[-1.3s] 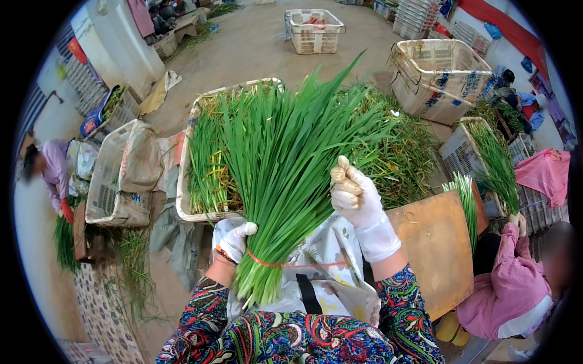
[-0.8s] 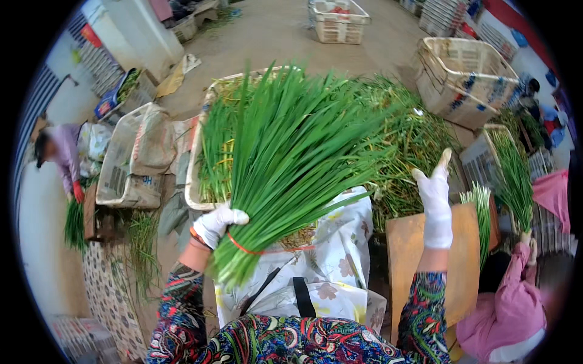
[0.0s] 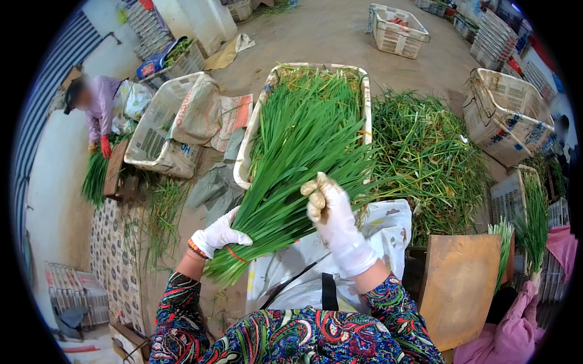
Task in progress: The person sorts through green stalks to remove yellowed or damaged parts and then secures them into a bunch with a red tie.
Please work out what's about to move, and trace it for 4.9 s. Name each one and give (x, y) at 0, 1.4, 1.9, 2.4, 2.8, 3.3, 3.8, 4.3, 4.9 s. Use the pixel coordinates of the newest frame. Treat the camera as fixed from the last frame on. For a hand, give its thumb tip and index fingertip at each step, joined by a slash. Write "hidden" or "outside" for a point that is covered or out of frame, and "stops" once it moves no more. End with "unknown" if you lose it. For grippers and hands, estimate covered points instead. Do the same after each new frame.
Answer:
tied bunch of green stalks: (290, 187) (281, 222) (186, 208) (151, 271) outside outside outside outside outside
left hand: (250, 242)/(257, 208) (263, 255)/(267, 219) (189, 234)/(194, 210) (160, 285)/(163, 275) outside outside (245, 357)/(250, 360) outside outside
right hand: (322, 175)/(312, 183) (381, 162)/(386, 154) (236, 216)/(236, 204) (265, 225)/(257, 217) (272, 219)/(282, 210) (275, 202)/(281, 204) (314, 136)/(320, 136) (375, 158)/(382, 159) (353, 142)/(358, 144)

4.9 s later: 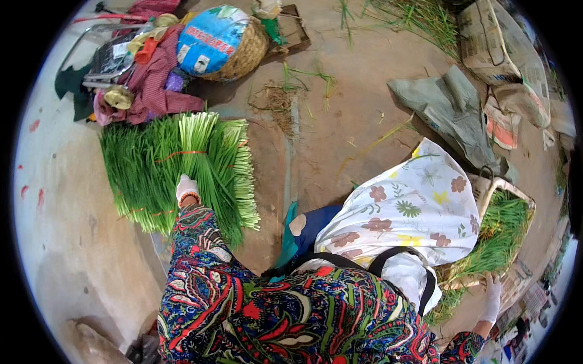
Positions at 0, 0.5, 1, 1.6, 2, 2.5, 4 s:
red tie: hidden hidden hidden hidden hidden (295, 333) (358, 347)
left hand: (191, 180)/(187, 180) (204, 176)/(196, 173) (462, 155)/(466, 150) (463, 323)/(462, 321) (445, 342)/(447, 338) (443, 340)/(444, 336) (469, 292)/(469, 285)
right hand: (490, 274)/(487, 275) (473, 292)/(469, 289) (372, 348)/(367, 344) (272, 336)/(267, 333) (290, 333)/(291, 334) (296, 335)/(293, 330) outside

